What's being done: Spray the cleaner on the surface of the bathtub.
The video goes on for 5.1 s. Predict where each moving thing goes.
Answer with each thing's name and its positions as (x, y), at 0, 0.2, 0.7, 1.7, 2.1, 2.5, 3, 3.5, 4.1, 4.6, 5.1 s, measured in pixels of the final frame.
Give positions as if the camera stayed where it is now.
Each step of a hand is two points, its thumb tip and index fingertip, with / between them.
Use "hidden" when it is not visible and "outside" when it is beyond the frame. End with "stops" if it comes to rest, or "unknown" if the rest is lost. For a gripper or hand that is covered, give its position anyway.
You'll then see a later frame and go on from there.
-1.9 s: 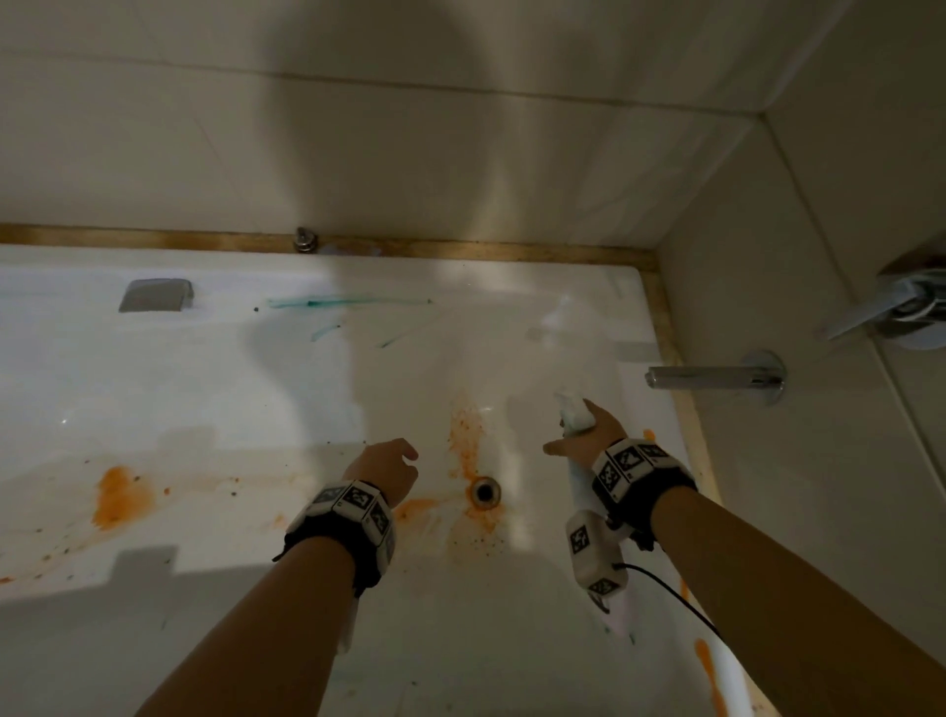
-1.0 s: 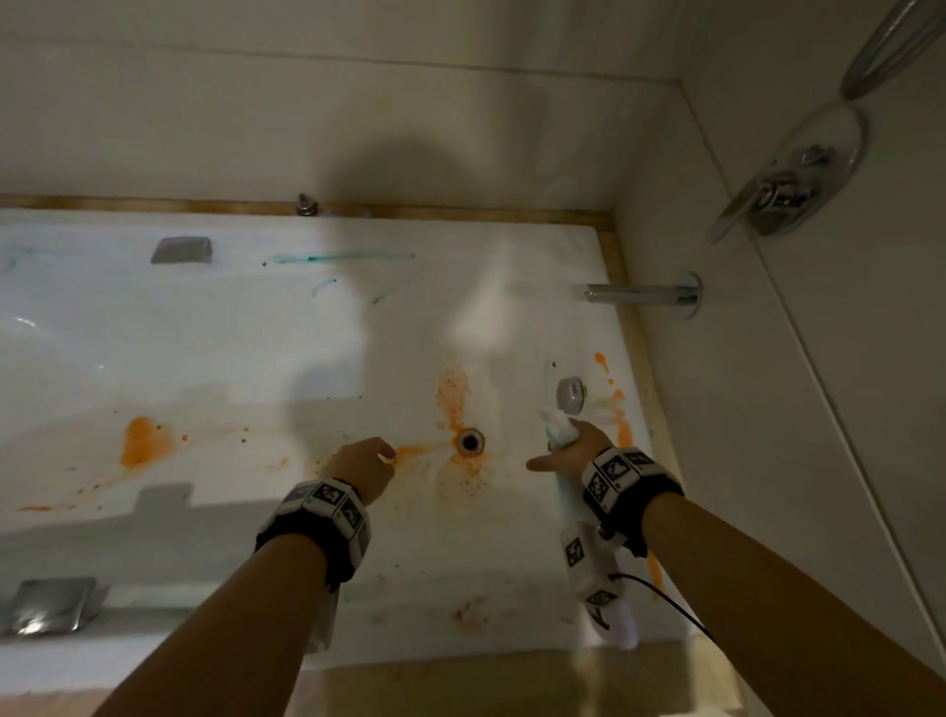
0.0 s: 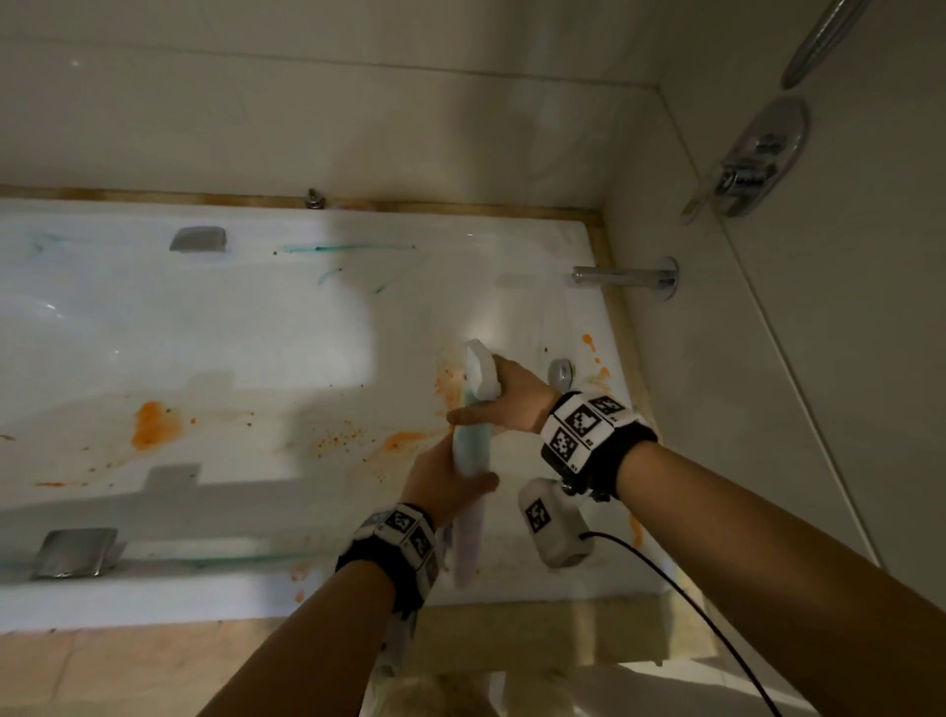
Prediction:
translucent spray cleaner bottle: (471, 455) (418, 479) (395, 436) (166, 428) (176, 466) (166, 507) (123, 507) outside outside outside outside
left hand: (494, 472)/(478, 447) (449, 453)/(430, 432) (432, 399)/(425, 376) (220, 398)/(203, 404) (229, 436)/(219, 433) (222, 466)/(214, 461) (146, 475)/(153, 470) outside outside outside outside
right hand: (446, 414)/(468, 368) (493, 441)/(498, 403) (527, 452)/(544, 432) (338, 397)/(363, 388) (351, 415)/(365, 418) (347, 430)/(372, 425) (335, 445)/(352, 433) (212, 415)/(240, 411) (32, 411)/(55, 409) outside outside/(18, 332)

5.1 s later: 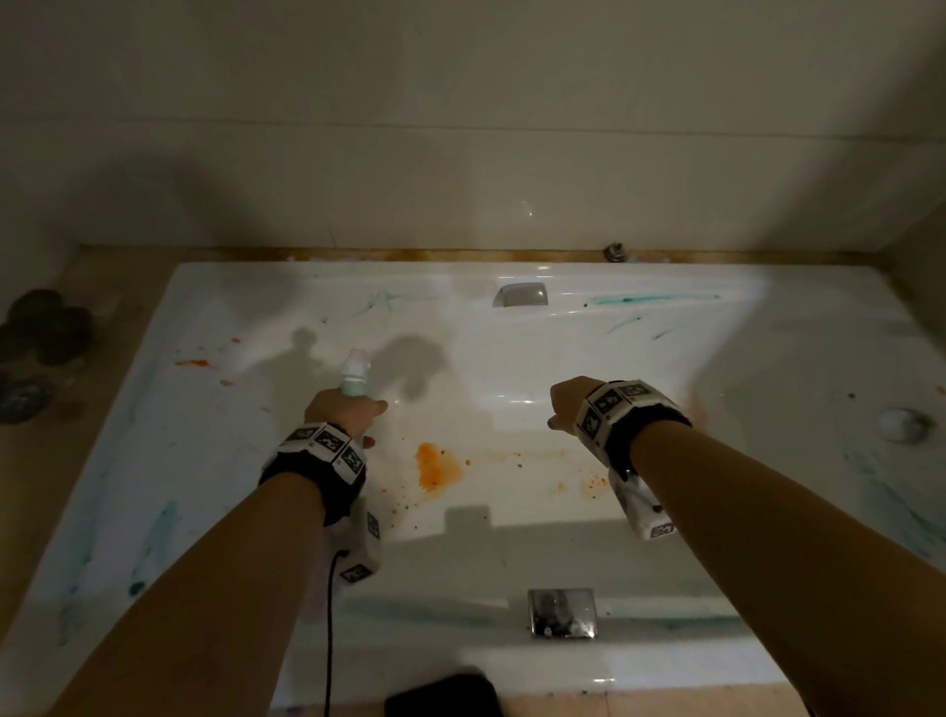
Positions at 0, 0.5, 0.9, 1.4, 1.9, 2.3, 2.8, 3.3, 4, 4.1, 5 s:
translucent spray cleaner bottle: (353, 414) (343, 448) (333, 484) (335, 544) (379, 624) (459, 568) (481, 452) (499, 369) (556, 369) (567, 373) (632, 378)
left hand: (389, 401)/(370, 410) (372, 443)/(368, 443) (367, 476)/(357, 476) (371, 540)/(357, 551) (409, 626)/(402, 632) (486, 553)/(482, 564) (504, 455)/(504, 454) (520, 369)/(516, 370) (577, 377)/(575, 374) (591, 381)/(586, 377) (658, 386)/(655, 377)
right hand: (551, 426)/(560, 409) (538, 425)/(539, 406) (521, 428)/(523, 409) (531, 449)/(533, 432) (535, 469)/(553, 462) (613, 460)/(635, 455) (629, 427)/(644, 411) (629, 395)/(643, 382) (676, 403)/(675, 390) (680, 405)/(676, 391) (729, 404)/(754, 406)

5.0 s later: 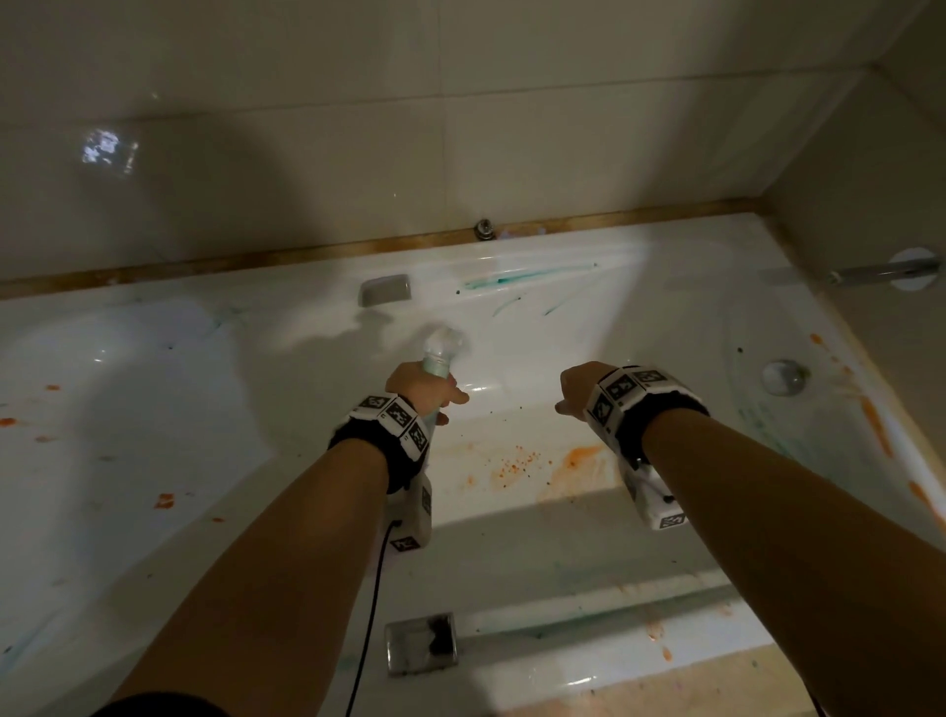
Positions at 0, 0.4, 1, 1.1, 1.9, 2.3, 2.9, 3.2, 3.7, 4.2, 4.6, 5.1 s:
translucent spray cleaner bottle: (432, 396) (419, 419) (377, 511) (379, 530) (425, 603) (441, 601) (494, 636) (523, 630) (488, 646) (350, 608) (97, 634) outside
left hand: (464, 399)/(455, 391) (455, 430)/(445, 423) (402, 544)/(395, 537) (405, 566)/(397, 554) (450, 653)/(443, 665) (477, 657)/(467, 657) (540, 692)/(532, 691) (560, 697)/(554, 687) (526, 714)/(516, 705) (364, 692)/(353, 662) outside outside
right hand: (556, 404)/(580, 403) (555, 418)/(581, 415) (505, 508)/(497, 463) (497, 521)/(489, 473) (548, 560)/(547, 526) (547, 562)/(554, 539) (577, 544)/(584, 526) (602, 546)/(604, 527) (585, 540)/(590, 525) (397, 546)/(441, 547) outside outside

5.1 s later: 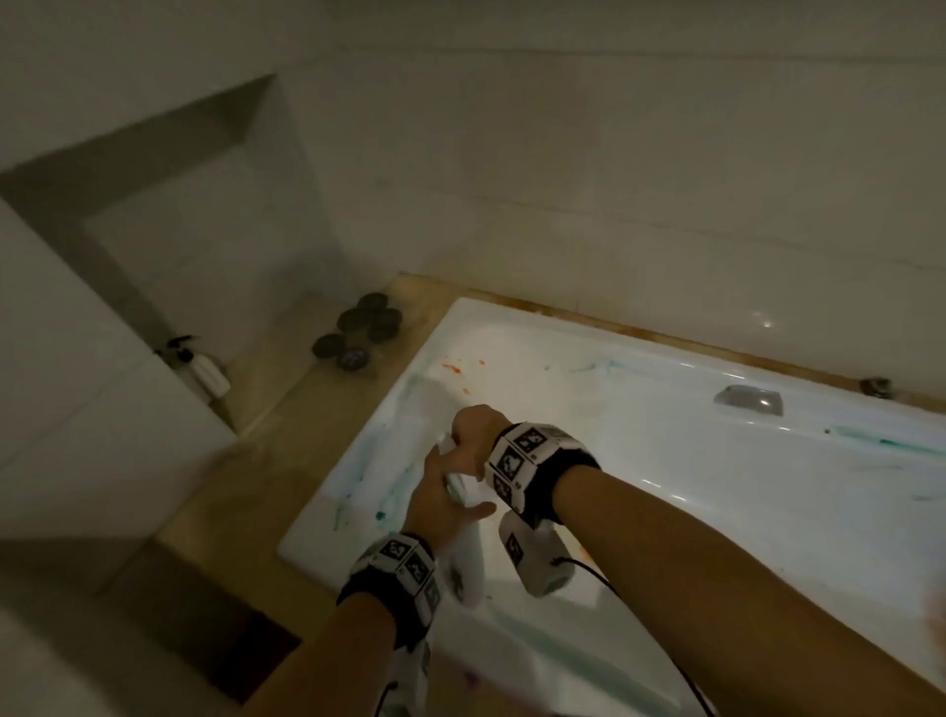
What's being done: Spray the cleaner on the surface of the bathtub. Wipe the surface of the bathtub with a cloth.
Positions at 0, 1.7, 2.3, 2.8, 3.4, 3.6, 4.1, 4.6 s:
translucent spray cleaner bottle: (460, 525) (298, 460) (298, 460) (298, 460) (298, 460) (298, 460) (298, 460) hidden
black cloth: outside outside outside outside (602, 692) (582, 612) (467, 395) (474, 321)
left hand: (496, 506)/(446, 448) (290, 481)/(300, 474) (483, 539)/(494, 533) (571, 637)/(586, 648) (589, 713)/(601, 662) (593, 633)/(572, 598) (479, 394)/(462, 374) (472, 330)/(478, 320)
right hand: (442, 453)/(462, 453) (333, 421)/(347, 420) (564, 536)/(572, 546) (619, 706)/(630, 686) (602, 661)/(607, 648) (578, 562)/(587, 565) (518, 386)/(516, 385) (465, 306)/(473, 306)

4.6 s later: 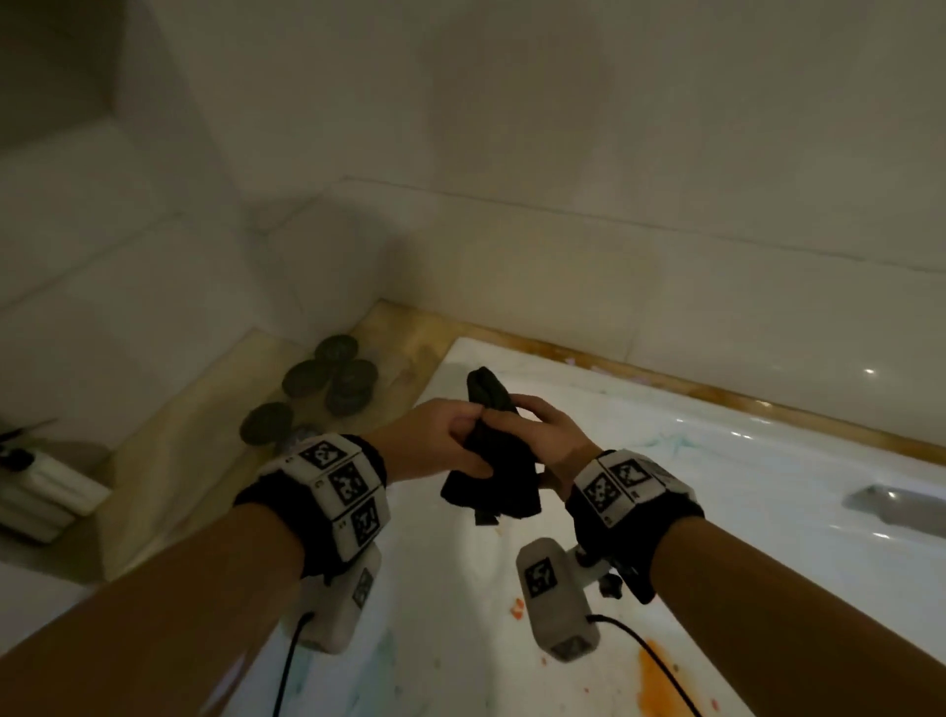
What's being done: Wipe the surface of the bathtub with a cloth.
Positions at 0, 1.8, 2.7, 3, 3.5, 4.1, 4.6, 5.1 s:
black cloth: (497, 451) (524, 356) (478, 377) (482, 345) (475, 344) (468, 360) (455, 379) (463, 364)
right hand: (478, 412)/(489, 400) (518, 354)/(520, 344) (501, 385)/(476, 380) (488, 362)/(483, 337) (488, 350)/(477, 333) (486, 359)/(468, 353) (473, 387)/(451, 382) (480, 375)/(465, 351)

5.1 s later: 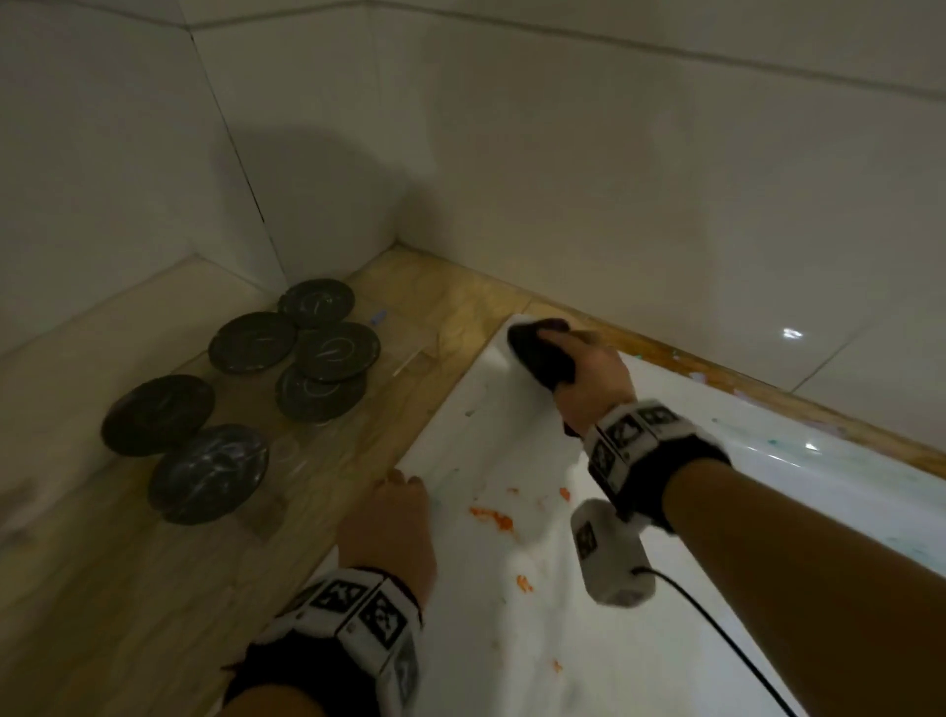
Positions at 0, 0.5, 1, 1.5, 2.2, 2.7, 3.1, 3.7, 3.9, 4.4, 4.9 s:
black cloth: (541, 352) (478, 446) (483, 382) (448, 489) (444, 485) (405, 553) (381, 600) (370, 607) (385, 566) (360, 645) (378, 557)
left hand: (418, 530)/(416, 464) (420, 532)/(421, 474) (415, 536)/(417, 471) (418, 576)/(393, 499) outside/(304, 663) outside/(297, 655) outside/(301, 629) outside/(302, 634) outside/(300, 645) outside/(301, 639) outside
right hand: (563, 376)/(539, 330) (513, 487)/(466, 456) (494, 435)/(462, 368) (491, 545)/(419, 486) (414, 487)/(419, 432) (437, 568)/(389, 524) (412, 616)/(357, 552) (414, 635)/(351, 580) (402, 580)/(367, 537) (402, 671)/(333, 619) (376, 594)/(374, 510)

